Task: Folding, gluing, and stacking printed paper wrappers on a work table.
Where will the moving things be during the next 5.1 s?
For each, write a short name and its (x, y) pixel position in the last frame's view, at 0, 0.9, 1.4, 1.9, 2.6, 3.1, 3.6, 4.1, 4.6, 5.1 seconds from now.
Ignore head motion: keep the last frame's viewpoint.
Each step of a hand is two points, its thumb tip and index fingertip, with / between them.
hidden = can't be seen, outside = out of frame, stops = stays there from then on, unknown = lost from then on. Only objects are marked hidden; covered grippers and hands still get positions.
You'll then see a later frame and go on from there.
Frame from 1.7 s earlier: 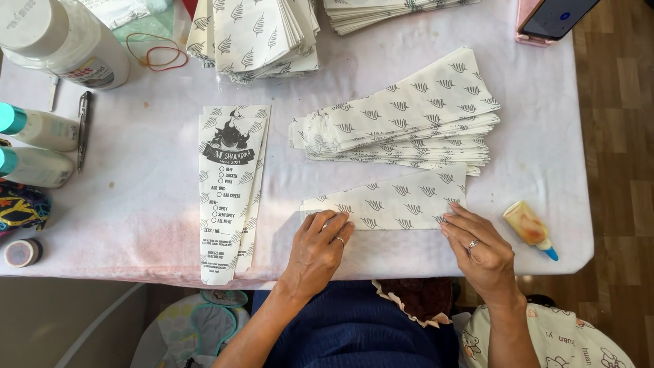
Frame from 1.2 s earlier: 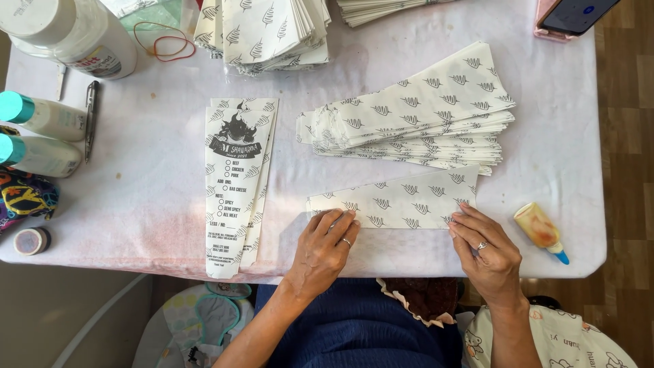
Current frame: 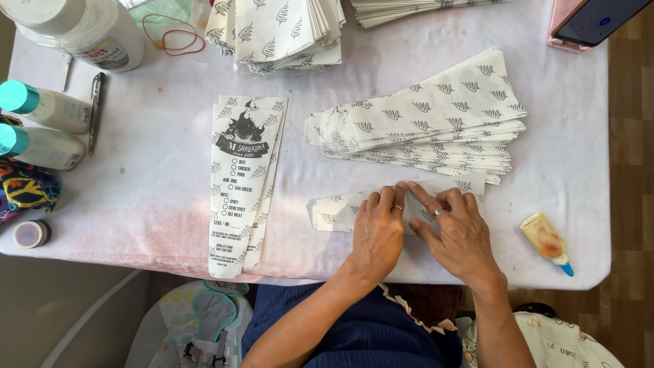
glue bottle with blue nozzle: (546, 240) (546, 240) (546, 240) (546, 240) (546, 240) (546, 240) (553, 241) (454, 229) (531, 229) (424, 231)
printed paper wrapper: (405, 206) (406, 232) (408, 239) (412, 235) (343, 240) (223, 189) stops
printed paper wrapper: (424, 106) (424, 106) (424, 106) (424, 106) (424, 106) (405, 207) (410, 205) stops
left hand: (392, 209)/(399, 191) (345, 245)/(366, 202) (370, 256)/(377, 222) (354, 255)/(357, 212) (318, 237)/(309, 224) (297, 204)/(293, 187) (369, 236)/(371, 224) (358, 209)/(354, 212) (357, 208)/(352, 212) (354, 202)/(352, 208)
right hand: (414, 222)/(415, 186) (439, 218)/(446, 190) (473, 211)/(474, 188) (432, 248)/(466, 203) (473, 145)/(464, 119) (415, 230)/(411, 223) (537, 241)/(559, 229) (449, 238)/(462, 221) (527, 226)/(546, 223) (421, 238)/(431, 224)

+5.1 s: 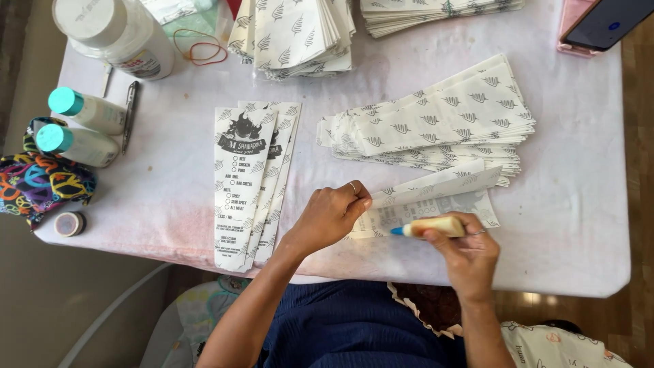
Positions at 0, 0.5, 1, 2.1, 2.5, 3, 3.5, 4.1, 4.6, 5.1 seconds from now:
glue bottle with blue nozzle: (432, 227) (437, 216) (557, 233) stops
printed paper wrapper: (421, 204) (415, 198) (413, 207) (409, 207) (411, 204) (410, 207) (418, 210) (416, 220) (406, 218) (397, 217)
left hand: (364, 199)/(362, 205) (369, 217)/(369, 217) (363, 232)/(370, 229) (377, 245)/(387, 227) (390, 239)/(391, 225) (392, 207)/(401, 186) (388, 219)/(411, 192) (390, 223)/(415, 196) (389, 217)/(402, 192) (313, 231)/(304, 204)
right hand: (430, 235)/(439, 221) (440, 222)/(458, 202) (498, 231)/(500, 221) (446, 243)/(448, 230) (418, 224)/(417, 219) (420, 220)/(419, 185) (467, 206)/(471, 186) (476, 209)/(478, 187) (438, 213)/(451, 187) (417, 235)/(457, 188)

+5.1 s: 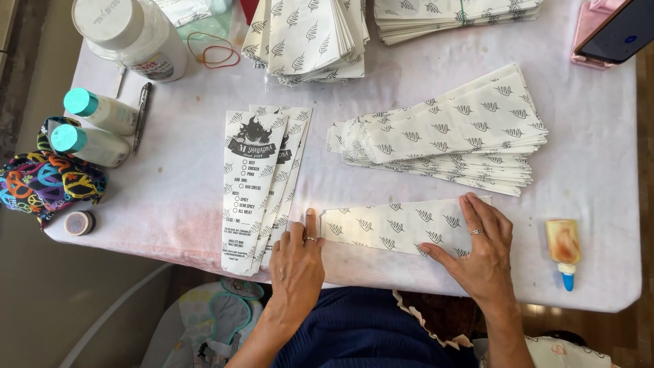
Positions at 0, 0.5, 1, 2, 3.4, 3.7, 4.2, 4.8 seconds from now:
glue bottle with blue nozzle: (563, 246) (563, 246) (563, 246) (587, 252) (497, 243) (411, 235) (532, 228) (561, 244)
printed paper wrapper: (404, 226) (418, 233) (346, 179) (258, 188) stops
printed paper wrapper: (448, 119) (448, 119) (459, 117) (432, 212) (425, 211) (436, 206) (427, 215) (425, 218)
left hand: (319, 238)/(311, 210) (374, 254)/(372, 232) (294, 220)/(294, 222) (380, 241)/(382, 223) (369, 206)/(364, 211) (368, 202)/(367, 208) (375, 231)/(374, 232) (370, 241)/(378, 237)
right hand: (424, 244)/(464, 198) (493, 242)/(497, 216) (483, 159)/(473, 138) (560, 254)/(577, 247) (492, 246)/(508, 236) (406, 242)/(416, 232) (529, 225)/(554, 219) (469, 247)/(466, 240)

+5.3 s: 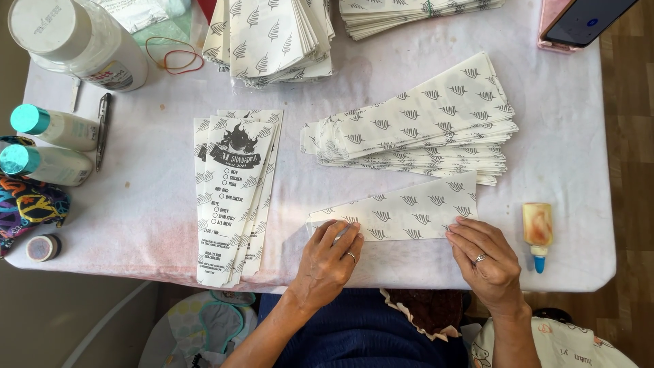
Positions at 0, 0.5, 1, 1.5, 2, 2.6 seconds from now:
printed paper wrapper: (404, 213) (400, 210) (395, 213) (397, 209) (393, 211) (382, 210)
left hand: (353, 241)/(359, 237) (341, 231)/(349, 228) (346, 240)/(367, 229) (395, 211)/(391, 204) (335, 214)/(322, 196) (353, 210)/(357, 189)
right hand: (449, 236)/(447, 234) (445, 239)/(441, 236) (394, 230)/(395, 212) (402, 235)/(419, 185) (435, 220)/(467, 179) (393, 208)/(389, 184)

